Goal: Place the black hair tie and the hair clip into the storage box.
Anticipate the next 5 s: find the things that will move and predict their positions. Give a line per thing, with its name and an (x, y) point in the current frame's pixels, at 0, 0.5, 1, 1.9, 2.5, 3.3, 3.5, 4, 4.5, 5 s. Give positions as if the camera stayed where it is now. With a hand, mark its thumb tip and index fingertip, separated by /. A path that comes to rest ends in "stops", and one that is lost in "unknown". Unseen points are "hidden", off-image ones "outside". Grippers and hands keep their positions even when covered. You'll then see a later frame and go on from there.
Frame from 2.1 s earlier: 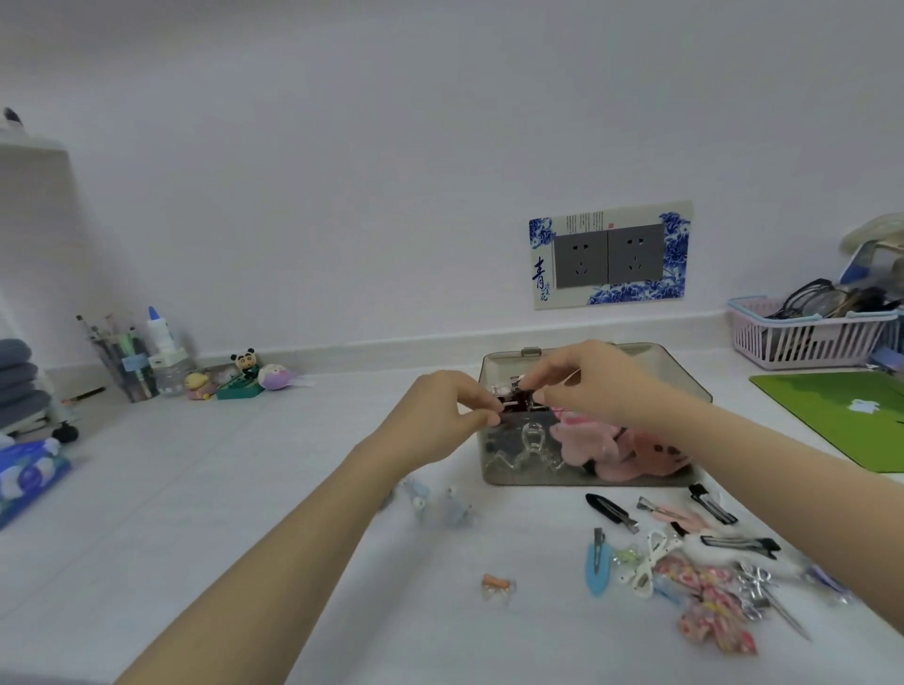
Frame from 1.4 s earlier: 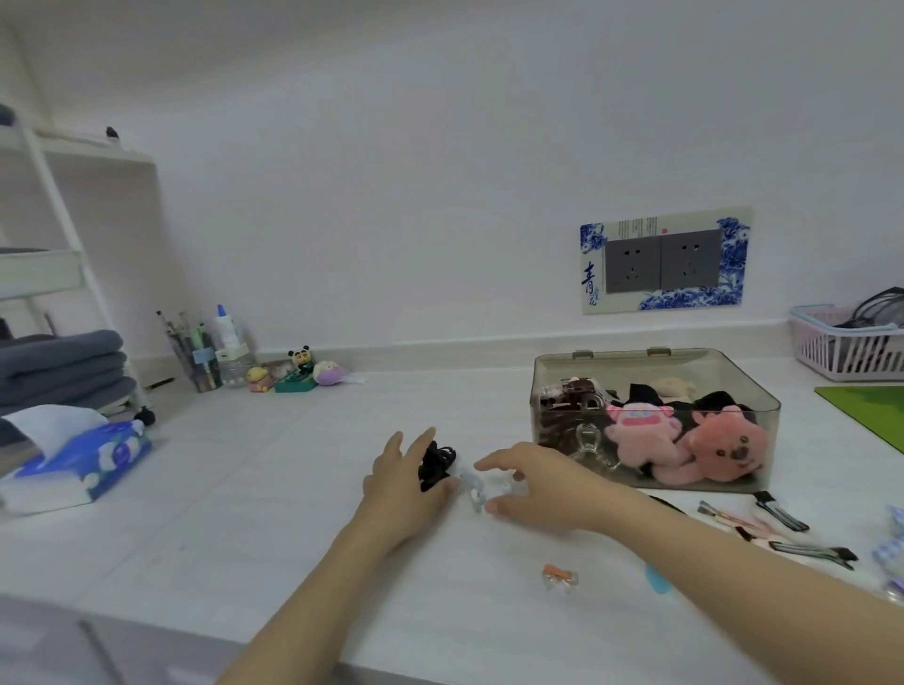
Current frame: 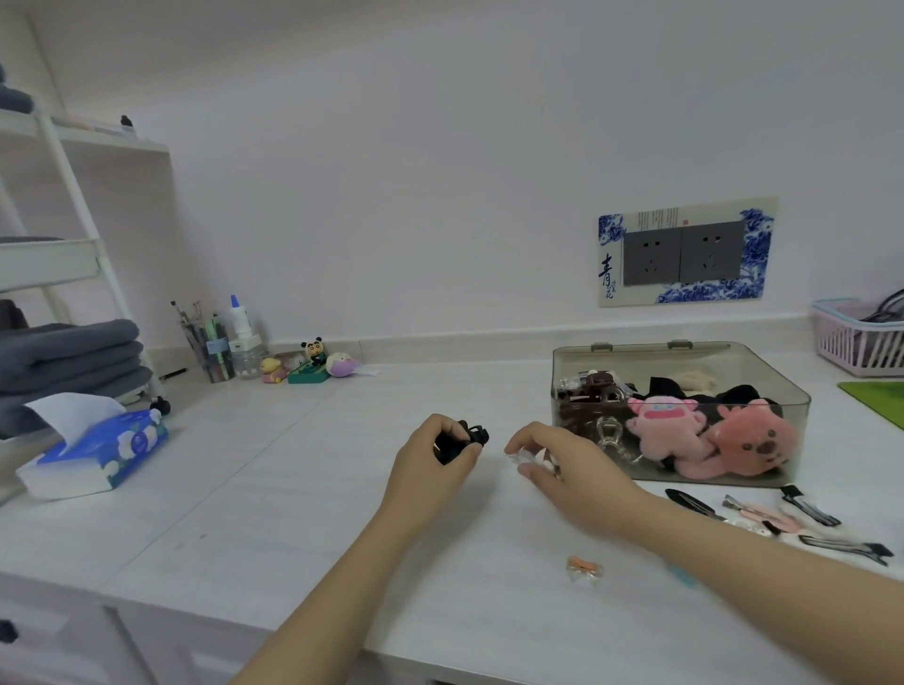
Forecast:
black hair tie: (460, 441) (589, 340) (626, 374) (614, 379) (626, 379) hidden hidden hidden hidden hidden
clear pale blue claw clip: (531, 459) (688, 349) (680, 358) (647, 388) stops
small orange hair clip: (583, 569) (583, 569) hidden hidden hidden hidden (594, 553) (670, 477) (645, 502) hidden
black oval hair clip: (692, 504) (692, 504) (692, 504) (692, 504) (692, 504) (692, 504) (692, 504) (692, 504) (686, 496) (714, 455)
left hand: (476, 443)/(468, 442) (605, 343)/(597, 342) (636, 378)/(620, 370) (585, 369)/(615, 357) (611, 356)/(632, 353) (612, 568)/(618, 547) (609, 562)/(617, 552) (687, 490)/(694, 476) (657, 514)/(666, 505) (686, 529)/(680, 520)
right hand: (517, 461)/(503, 450) (660, 351)/(644, 340) (658, 356)/(648, 357) (662, 368)/(640, 380) (688, 361)/(658, 364) (714, 516)/(680, 494) (709, 502)/(680, 488) (709, 468)/(689, 471) (681, 496)/(679, 485) (713, 466)/(700, 456)

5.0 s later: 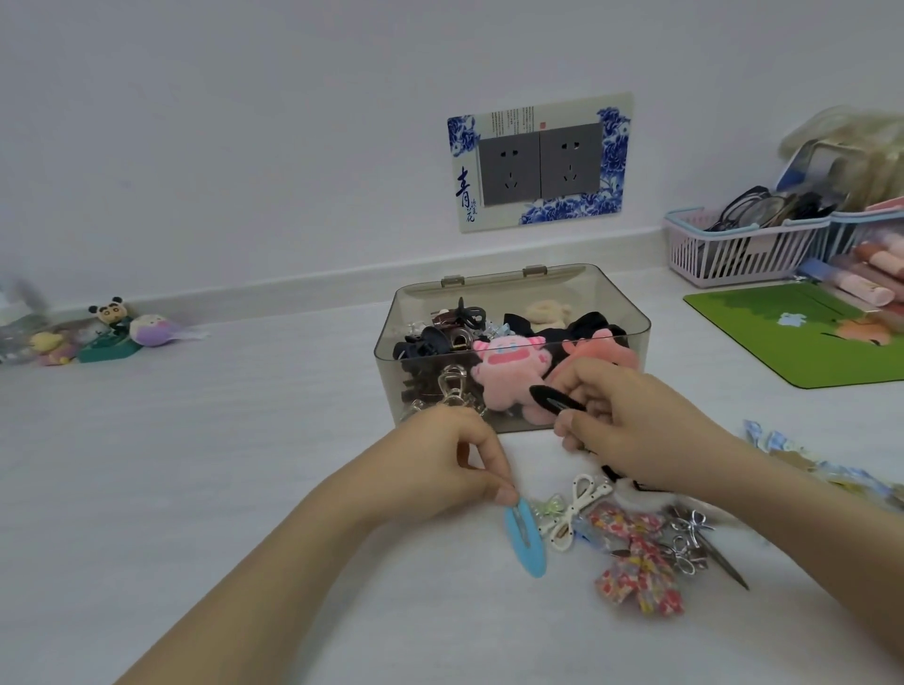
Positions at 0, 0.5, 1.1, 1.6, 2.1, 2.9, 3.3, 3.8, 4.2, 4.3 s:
black oval hair clip: (557, 401) (597, 419) (592, 419) (588, 419) (601, 410) (546, 285) hidden hidden hidden hidden
blue oval hair clip: (525, 535) (577, 441) (586, 401) (578, 425) (583, 415) (533, 293) hidden hidden hidden hidden
small green hair clip: (548, 510) (548, 510) (515, 470) (476, 457) (476, 448) hidden hidden hidden hidden hidden
left hand: (522, 496)/(517, 486) (540, 433)/(530, 416) (528, 481)/(526, 461) (496, 474)/(506, 461) (506, 466)/(508, 462) (518, 299)/(521, 293) (511, 320)/(514, 307) (592, 353)/(605, 357) (596, 441)/(618, 436) (586, 443)/(612, 442)
right hand: (555, 414)/(541, 406) (553, 441)/(570, 447) (586, 412)/(554, 413) (544, 425)/(532, 441) (544, 410)/(539, 441) (525, 301)/(540, 309) (531, 319)/(519, 313) (617, 348)/(597, 352) (617, 425)/(623, 417) (618, 432)/(621, 417)

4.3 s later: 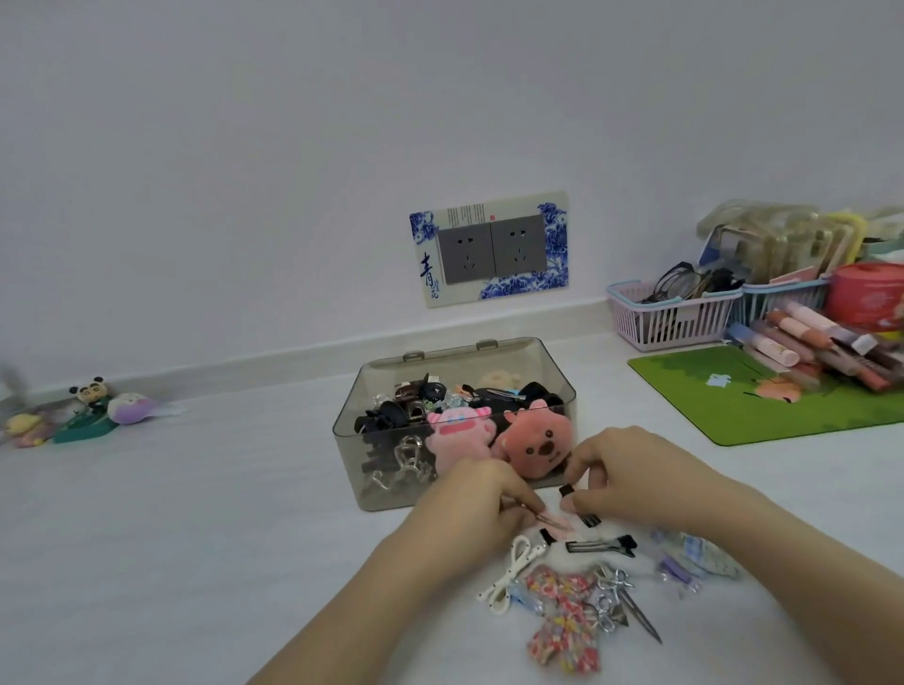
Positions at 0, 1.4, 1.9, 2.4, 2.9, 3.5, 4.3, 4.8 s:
pink oval hair clip: (552, 521) (522, 493) (466, 385) (438, 406) hidden hidden (442, 409) (442, 409)
white fluffy hair clip: (581, 507) (603, 518) (535, 378) (505, 391) (521, 391) (524, 385) (503, 375) (506, 379)
white fluffy hair clip: (599, 548) (609, 555) (540, 415) (487, 397) (492, 398) (499, 400) hidden hidden
left hand: (528, 510)/(552, 508) (506, 486)/(523, 476) (448, 376)/(456, 370) (431, 390)/(436, 391) (507, 408)/(515, 412) (480, 401)/(495, 390) (451, 367)/(450, 366) (539, 413)/(547, 419)
right hand: (555, 498)/(560, 483) (581, 546)/(564, 532) (522, 383)/(526, 390) (460, 369)/(464, 377) (527, 341)/(506, 352) (526, 378)/(532, 380) (505, 354)/(500, 361) (594, 402)/(571, 408)

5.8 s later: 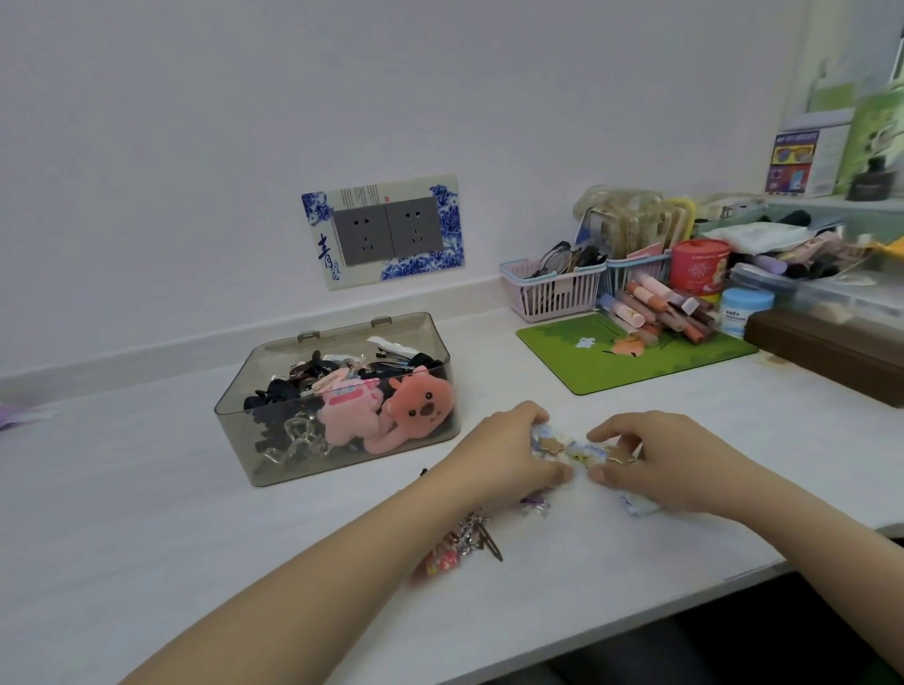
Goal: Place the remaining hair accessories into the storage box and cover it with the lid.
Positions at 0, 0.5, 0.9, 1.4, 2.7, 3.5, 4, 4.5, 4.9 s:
blue gingham bow: (551, 446) (476, 399) (378, 360) (344, 369) stops
blue gingham bow: (623, 473) (559, 416) (436, 347) (376, 356) (397, 365) stops
small purple hair clip: (535, 503) (535, 503) (535, 503) (535, 503) (525, 463) (487, 414) (493, 407) hidden hidden
small yellow hair clip: (514, 464) (514, 464) (514, 464) (514, 464) (479, 455) hidden hidden hidden hidden
silver metal hair clip: (476, 535) (476, 535) (476, 535) (476, 535) (476, 535) (462, 519) (449, 497) (466, 482) (469, 486)
left hand: (574, 465)/(550, 414) (494, 425)/(499, 382) (402, 369)/(411, 333) (347, 361)/(352, 350) (444, 464)/(454, 455) (494, 539)/(505, 504) (469, 511)/(483, 493) (478, 485)/(486, 470) (485, 493)/(489, 474)
right hand: (585, 464)/(582, 432) (534, 409)/(526, 381) (425, 343)/(425, 314) (378, 356)/(371, 345) (496, 472)/(495, 472) (460, 423)/(458, 422) (465, 413)/(463, 414) (484, 386)/(480, 385) (487, 382)/(484, 383)

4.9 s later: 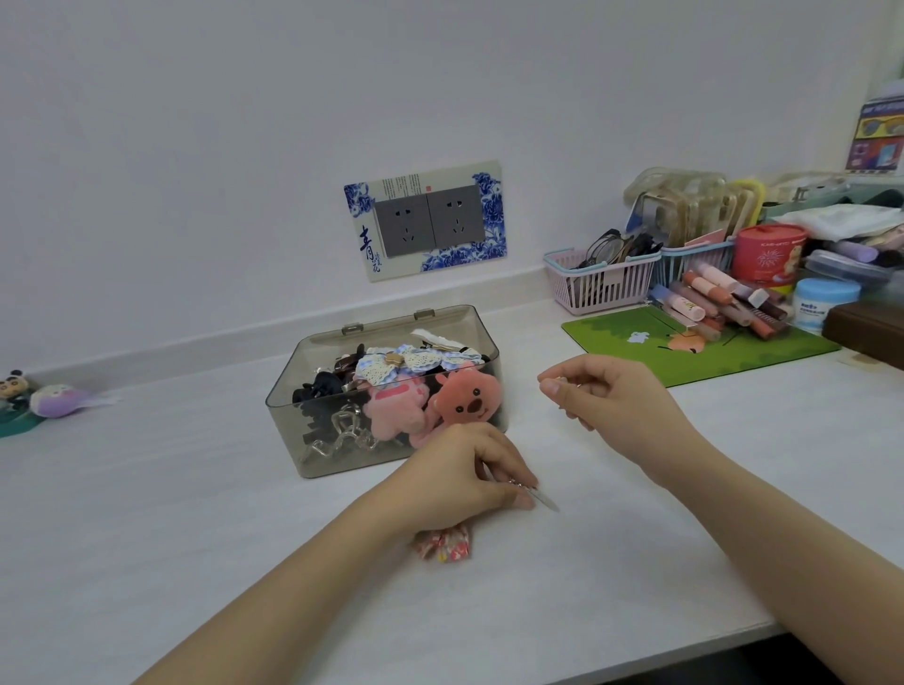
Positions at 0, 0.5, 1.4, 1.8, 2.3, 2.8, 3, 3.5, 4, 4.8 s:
silver metal hair clip: (520, 487) (536, 472) (562, 466) (540, 435) (418, 333) (347, 375) (339, 376) (314, 381) stops
white cord bow clip: (420, 510) (420, 510) (420, 510) (420, 510) (420, 510) (420, 510) (420, 510) (420, 510) (375, 522) (366, 507)
pink floral bow: (445, 542) (445, 542) (445, 542) (445, 542) (445, 542) (445, 542) (445, 542) (445, 542) (424, 521) (446, 470)
small light blue hair clip: (408, 533) (408, 533) (408, 533) (408, 533) (408, 533) (408, 533) (408, 533) (408, 533) (408, 533) (375, 494)
left hand: (538, 496)/(542, 476) (541, 489)/(545, 467) (561, 473)/(562, 452) (540, 447)/(542, 422) (411, 337)/(413, 319) (362, 353)/(361, 350) (360, 351)/(361, 347) (416, 472)/(419, 449) (415, 491)/(420, 487) (418, 502)/(414, 488)
right hand: (540, 380)/(537, 381) (541, 375)/(541, 377) (549, 370)/(547, 372) (559, 360)/(555, 362) (462, 312)/(459, 316) (384, 346)/(388, 354) (394, 342)/(386, 345) (422, 417)/(407, 420) (447, 546)/(421, 510) (462, 480)/(447, 453)

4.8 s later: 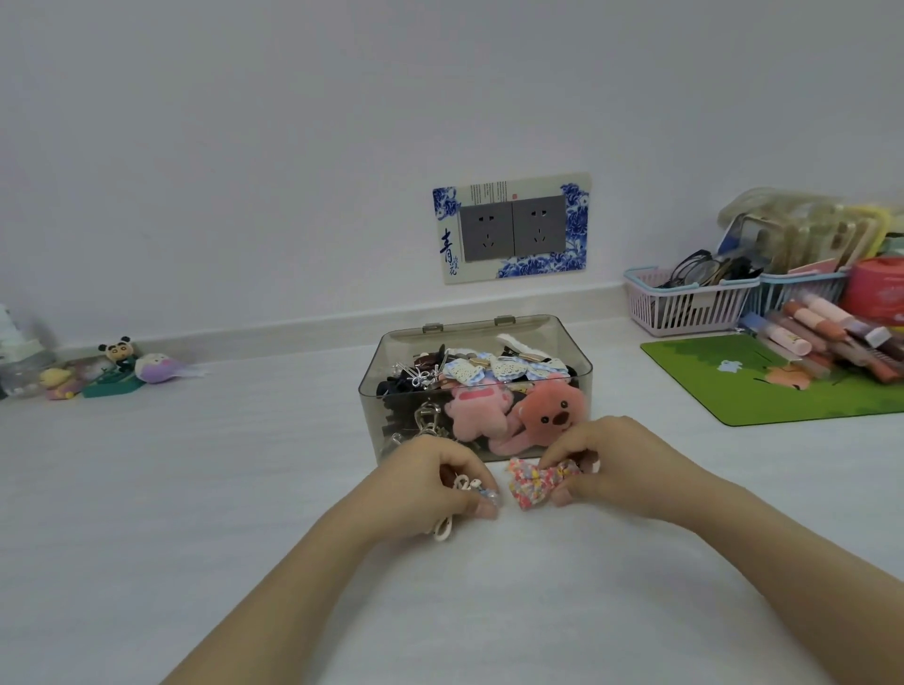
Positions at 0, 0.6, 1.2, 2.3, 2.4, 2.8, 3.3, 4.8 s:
translucent storage box with hinged lid: (475, 390) (475, 390) (475, 390) (475, 390) (475, 390) (475, 390) (475, 390) (459, 305)
white cord bow clip: (455, 506) (431, 382) (434, 412) stops
pink floral bow: (540, 480) (501, 360) (513, 399) stops
left hand: (504, 509)/(503, 494) (461, 359)/(467, 359) (421, 304)/(416, 306) (388, 332)/(390, 326) (386, 324)/(394, 326) (357, 301)/(381, 309) (337, 311)/(370, 336) (402, 303)/(387, 300)
right hand: (547, 492)/(531, 463) (502, 357)/(500, 346) (506, 301)/(518, 293) (537, 304)/(543, 299) (541, 300)/(538, 298) (565, 274)/(546, 283) (572, 277)/(555, 310) (513, 288)/(522, 282)

